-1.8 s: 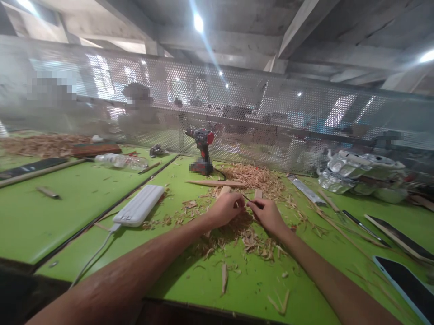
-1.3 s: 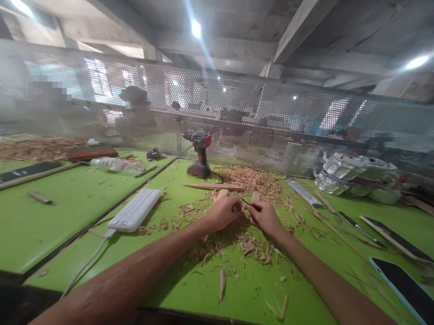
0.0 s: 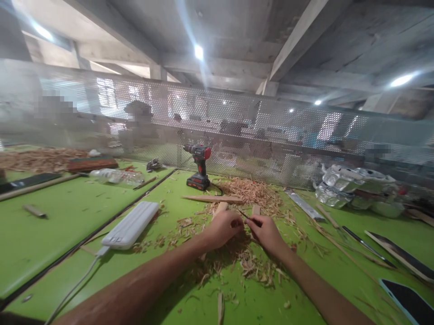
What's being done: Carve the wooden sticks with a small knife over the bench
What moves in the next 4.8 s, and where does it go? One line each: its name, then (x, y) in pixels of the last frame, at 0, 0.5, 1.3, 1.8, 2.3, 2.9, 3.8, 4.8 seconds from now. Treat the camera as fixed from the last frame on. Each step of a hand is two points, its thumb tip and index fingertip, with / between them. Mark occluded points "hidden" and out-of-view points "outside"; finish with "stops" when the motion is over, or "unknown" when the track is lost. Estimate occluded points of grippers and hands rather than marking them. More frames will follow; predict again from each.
left hand: (239, 228)/(241, 230) (236, 229)/(242, 231) (234, 231)/(241, 230) (233, 230)/(240, 230) (232, 231)/(241, 231) (229, 226)/(244, 220) (231, 220)/(238, 210) unknown

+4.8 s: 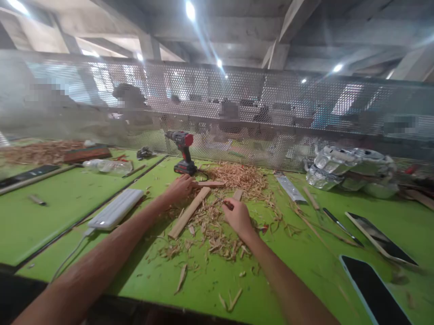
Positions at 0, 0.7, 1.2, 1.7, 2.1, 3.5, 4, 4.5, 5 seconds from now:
small carving knife: (223, 202) (232, 196) (229, 191) (224, 189) (221, 184) (219, 191) (193, 246) (214, 195) (150, 249)
tapered wooden stick: hidden (203, 173) (214, 184) (211, 184) (210, 183) (183, 152) (164, 174) (160, 177) (145, 173)
loose wood shavings: (217, 238) (217, 238) (217, 238) (217, 238) (217, 238) (217, 238) (205, 223) (218, 189) (223, 186)
right hand: (224, 205)/(219, 204) (227, 196)/(226, 194) (227, 196)/(225, 194) (229, 194)/(223, 191) (223, 190)/(220, 184) (215, 196)/(216, 201) (193, 252)/(194, 233) (218, 197)/(213, 198) (149, 250)/(160, 231)

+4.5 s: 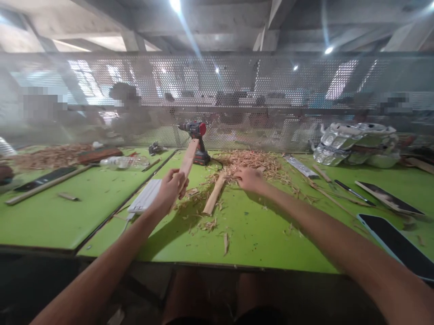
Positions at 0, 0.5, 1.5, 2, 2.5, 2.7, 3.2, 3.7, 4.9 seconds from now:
small carving knife: (234, 178) (189, 226) (272, 219) (261, 174) (290, 177) (288, 160) (242, 169) (243, 175) (245, 170)
tapered wooden stick: (187, 162) (170, 162) (167, 160) (171, 160) (178, 164) (177, 161) (217, 164) (236, 171) (238, 169)
long wooden slat: (215, 193) (216, 186) (213, 173) stops
loose wood shavings: (239, 172) (244, 167) (244, 167) (245, 166) (252, 165) stops
left hand: (185, 173)/(182, 173) (171, 170)/(167, 168) (168, 169)/(165, 166) (171, 171)/(168, 168) (177, 173)/(176, 171) (177, 174)/(175, 171) (213, 170)/(213, 172) (234, 173)/(233, 179) (234, 175)/(234, 177)
right hand: (238, 179)/(233, 181) (190, 226)/(193, 212) (275, 226)/(268, 207) (259, 176)/(258, 168) (283, 172)/(292, 179) (272, 157)/(277, 166) (237, 171)/(239, 172) (241, 177)/(238, 178) (243, 173)/(247, 177)

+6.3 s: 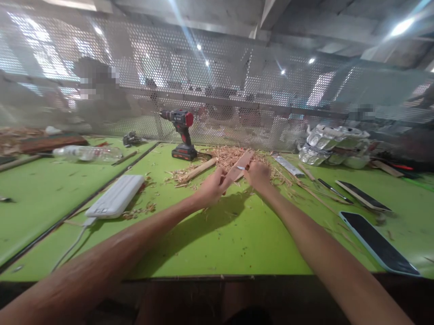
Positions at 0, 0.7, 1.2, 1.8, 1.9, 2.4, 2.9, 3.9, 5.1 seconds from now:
small carving knife: (243, 168) (260, 164) (242, 169) (240, 171) (241, 171) (239, 170) (242, 169) hidden (240, 168)
tapered wooden stick: (235, 170) (239, 172) (235, 171) (237, 172) (237, 171) (235, 169) (235, 168) (244, 175) (236, 170)
left hand: (233, 176)/(228, 181) (231, 180)/(230, 184) (231, 180)/(228, 182) (233, 180)/(228, 185) (233, 180)/(228, 185) (230, 178)/(226, 182) (229, 177)/(224, 181) (237, 184)/(233, 187) (234, 179)/(229, 181)
right hand: (245, 169)/(249, 169) (260, 163)/(258, 168) (243, 171)/(246, 173) (247, 169)/(249, 170) (247, 169)/(250, 170) (248, 169)/(248, 171) (254, 170)/(249, 172) unknown

